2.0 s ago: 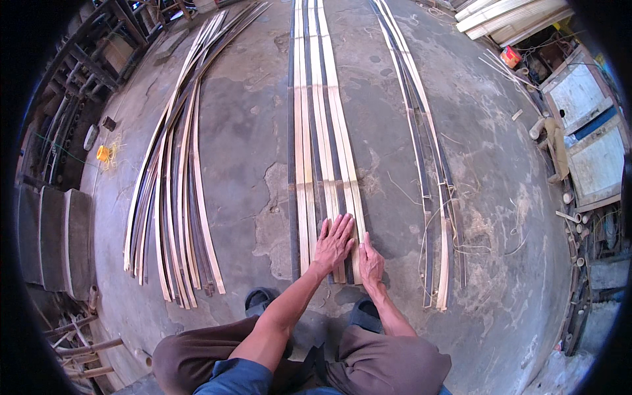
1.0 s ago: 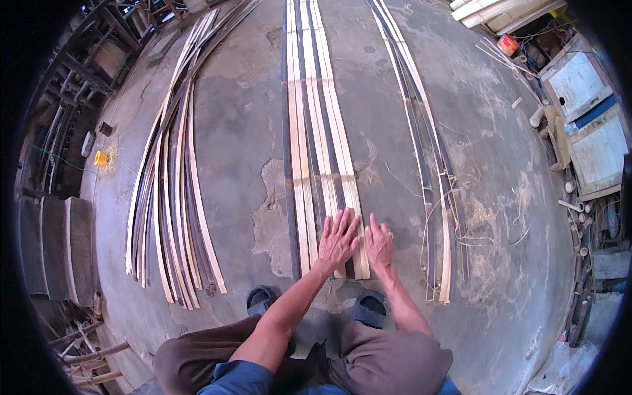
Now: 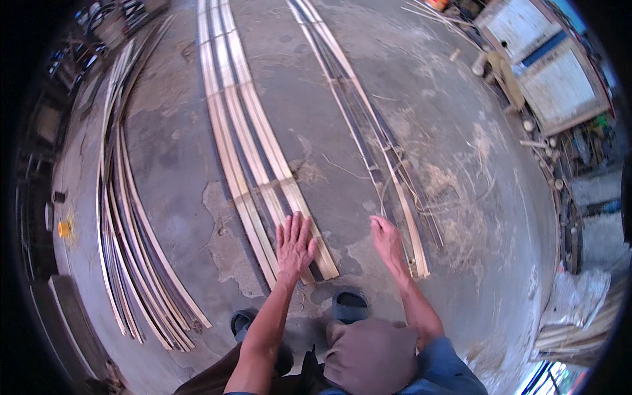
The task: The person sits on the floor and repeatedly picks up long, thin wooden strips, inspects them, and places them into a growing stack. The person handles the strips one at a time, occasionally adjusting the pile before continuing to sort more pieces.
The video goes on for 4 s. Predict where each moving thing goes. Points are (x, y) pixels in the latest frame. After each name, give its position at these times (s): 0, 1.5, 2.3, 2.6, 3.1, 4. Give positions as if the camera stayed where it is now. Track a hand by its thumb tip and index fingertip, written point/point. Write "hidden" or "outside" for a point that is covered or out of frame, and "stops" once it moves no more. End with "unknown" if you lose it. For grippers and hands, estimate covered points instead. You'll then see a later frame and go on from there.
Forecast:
dark bamboo strip: (354, 123) (318, 140) (304, 125) (273, 150) (281, 181) (282, 182)
pale bamboo strip: (349, 123) (316, 139) (300, 125) (271, 150) (286, 177) (287, 178)
thin bamboo fibre tie: (373, 168) (339, 157) (301, 155) (289, 154) stops
left hand: (314, 240)/(306, 218) (304, 230)/(292, 217) (336, 178)/(342, 176) (291, 186)/(278, 172) unknown
right hand: (375, 220)/(373, 216) (367, 263)/(374, 267) (369, 284)/(371, 288) (328, 245)/(334, 251) (322, 245)/(335, 252) (318, 244)/(333, 250)

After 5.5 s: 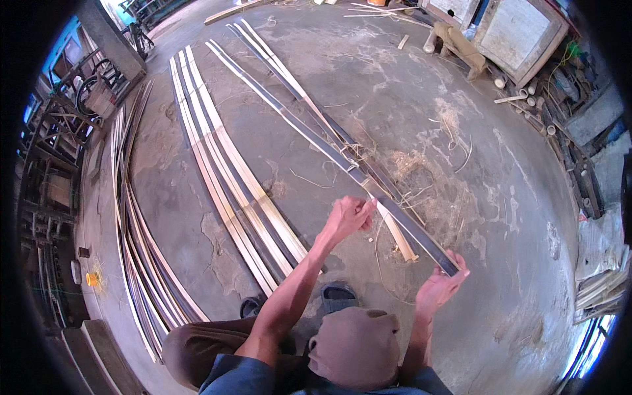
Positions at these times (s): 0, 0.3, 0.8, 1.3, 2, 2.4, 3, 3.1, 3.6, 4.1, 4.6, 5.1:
dark bamboo strip: (331, 153) (330, 159) (299, 169) (286, 163) (345, 164) (377, 202) (372, 192) (384, 191) (368, 205) (348, 195) (313, 184) (406, 253)
pale bamboo strip: (327, 155) (327, 162) (297, 171) (283, 165) (341, 169) (374, 208) (373, 198) (384, 198) (365, 209) (344, 198) (312, 192) (406, 253)
left hand: (376, 203)/(367, 196) (380, 199)/(386, 194) (385, 204)/(372, 210) (370, 207)/(369, 201) (469, 276)/(479, 246) (381, 184)/(377, 190) (374, 192)/(372, 194) (382, 188)/(380, 185) (338, 174)/(358, 182) (375, 216)/(390, 220) (277, 144)/(302, 145) (479, 246)/(475, 235)
right hand: (466, 270)/(457, 254) (488, 304)/(485, 274) (489, 175)/(456, 194) (362, 122)/(354, 124) (454, 259)/(447, 246) (526, 260)/(506, 250) (457, 117)/(448, 130) (524, 182)/(513, 192) (495, 353)/(489, 335) (408, 253)/(414, 245) (398, 274)/(399, 281) (389, 269)/(395, 259)

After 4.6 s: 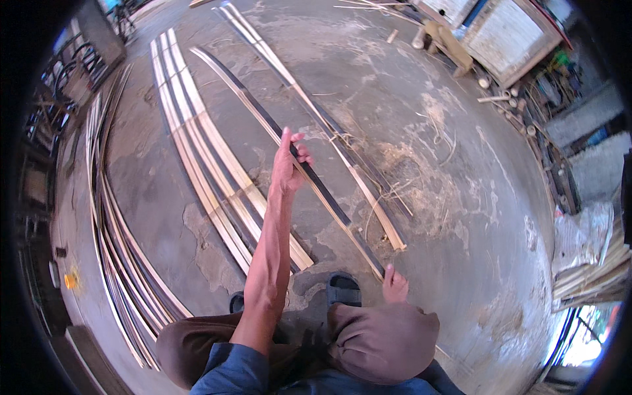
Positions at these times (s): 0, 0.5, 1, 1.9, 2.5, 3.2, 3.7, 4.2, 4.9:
dark bamboo strip: (311, 176) (402, 247) (325, 158) (357, 218) (339, 220) (348, 233) (337, 185) (326, 135) (292, 155)
pale bamboo strip: (310, 184) (402, 247) (321, 158) (353, 220) (336, 223) hidden hidden (321, 136) (290, 156)
left hand: (280, 132)/(304, 135) (481, 241)/(476, 231) (341, 166)/(351, 182) (377, 147)/(380, 155) (307, 156)/(319, 164) (368, 178)/(362, 197) (410, 204)/(398, 212) (344, 211)/(364, 206) (270, 148)/(289, 146)
right hand: (389, 268)/(389, 275) (379, 263)/(385, 253) (405, 239)/(402, 236) (378, 251)/(367, 253) (377, 236)/(376, 237) (349, 236)/(345, 247) (353, 238)/(350, 247) (340, 155)/(342, 166) (383, 279)/(388, 281)

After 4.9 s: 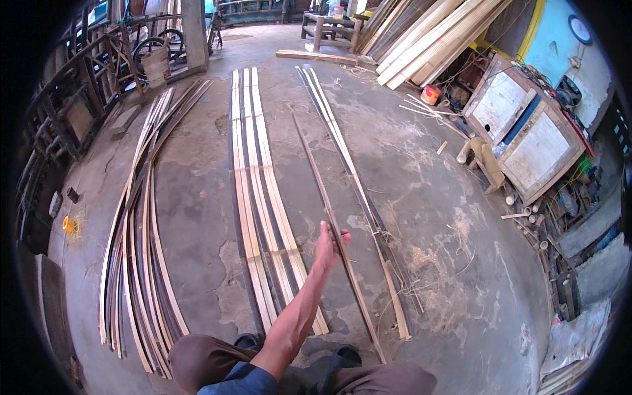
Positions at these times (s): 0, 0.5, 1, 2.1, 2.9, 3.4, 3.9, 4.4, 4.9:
dark bamboo strip: (337, 235) (370, 239) hidden (328, 248) (326, 250) (312, 225) (313, 232) (312, 224) (306, 224)
pale bamboo strip: (335, 235) (365, 234) (344, 226) (327, 247) (324, 246) (311, 219) (313, 226) (313, 218) (306, 218)
thin bamboo fibre tie: hidden hidden hidden (335, 250) (336, 273) (332, 279) (343, 278) (335, 280) (326, 276)
left hand: (322, 223)/(337, 227) (383, 284)/(390, 286) (353, 240)/(353, 248) (343, 274)/(347, 277) (351, 298)/(349, 300) (349, 300)/(347, 302) (351, 301)/(348, 302) (350, 301)/(347, 304) (349, 304)/(346, 307)
right hand: (381, 360)/(383, 363) (379, 236)/(382, 229) (388, 347)/(385, 350) (357, 300)/(348, 309) (343, 265)/(342, 270) (342, 263)/(337, 275) (356, 263)/(360, 269) (339, 275)/(343, 285) (330, 278)/(337, 281)

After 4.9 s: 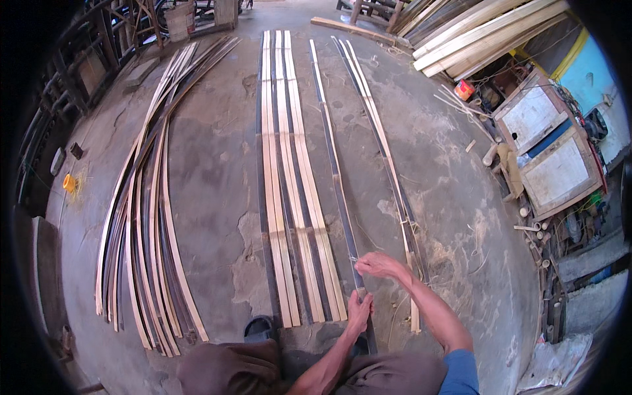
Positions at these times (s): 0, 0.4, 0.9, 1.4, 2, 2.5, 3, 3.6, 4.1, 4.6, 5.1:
dark bamboo strip: (341, 202) (345, 214) (353, 217) (338, 212) (360, 194) (367, 185) (371, 183) (366, 184) (336, 180) (339, 193) (337, 185)
pale bamboo strip: (342, 196) (346, 209) (352, 212) (337, 206) (348, 190) (354, 181) (355, 179) (362, 182) stops
pale bamboo strip: hidden hidden hidden hidden hidden hidden (373, 185) (391, 200) stops
thin bamboo fibre tie: (354, 260) (357, 259) (361, 256) (443, 206) hidden hidden hidden hidden hidden hidden hidden
left hand: (373, 292)/(369, 294) (377, 291)/(372, 293) (379, 292)/(376, 292) (373, 290)/(369, 293) (373, 256)/(373, 263) (365, 239)/(363, 237) (335, 267)/(328, 251) (333, 273)/(329, 255) (332, 272)/(328, 255) (331, 272)/(329, 254) (338, 276)/(336, 257)
right hand: (360, 263)/(365, 266) (368, 257)/(369, 260) (378, 259)/(369, 238) (448, 236)/(453, 226) (376, 339)/(382, 334) (371, 299)/(376, 293) (377, 289)/(385, 278) (369, 294)/(375, 284) (342, 295)/(347, 282) (340, 292)/(345, 279) (366, 285)/(378, 271)

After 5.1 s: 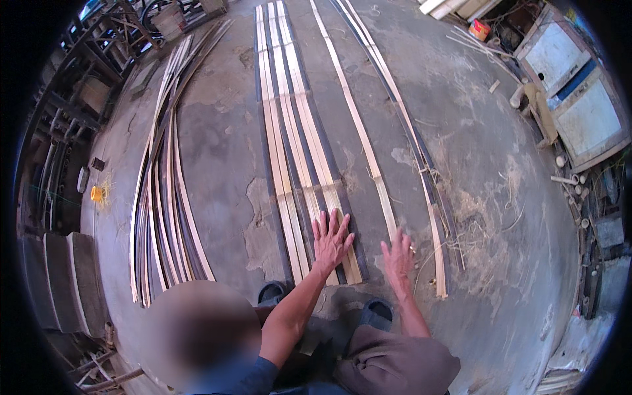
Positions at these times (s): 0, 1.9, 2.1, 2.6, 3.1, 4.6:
pale bamboo strip: (366, 143) (330, 139) (330, 134) (332, 139) stops
pale bamboo strip: (366, 143) (366, 143) (366, 143) (365, 132) (341, 129) (341, 148)
left hand: (352, 236)/(347, 216) (356, 240)/(355, 220) (358, 238)/(358, 220) (363, 238)/(358, 218) (364, 239)/(361, 218) (363, 241)/(368, 223)
right hand: (382, 244)/(395, 229) (364, 250)/(369, 237) (364, 248)/(369, 235) (393, 240)/(401, 230) (375, 241)/(380, 227) (429, 247)/(437, 242)

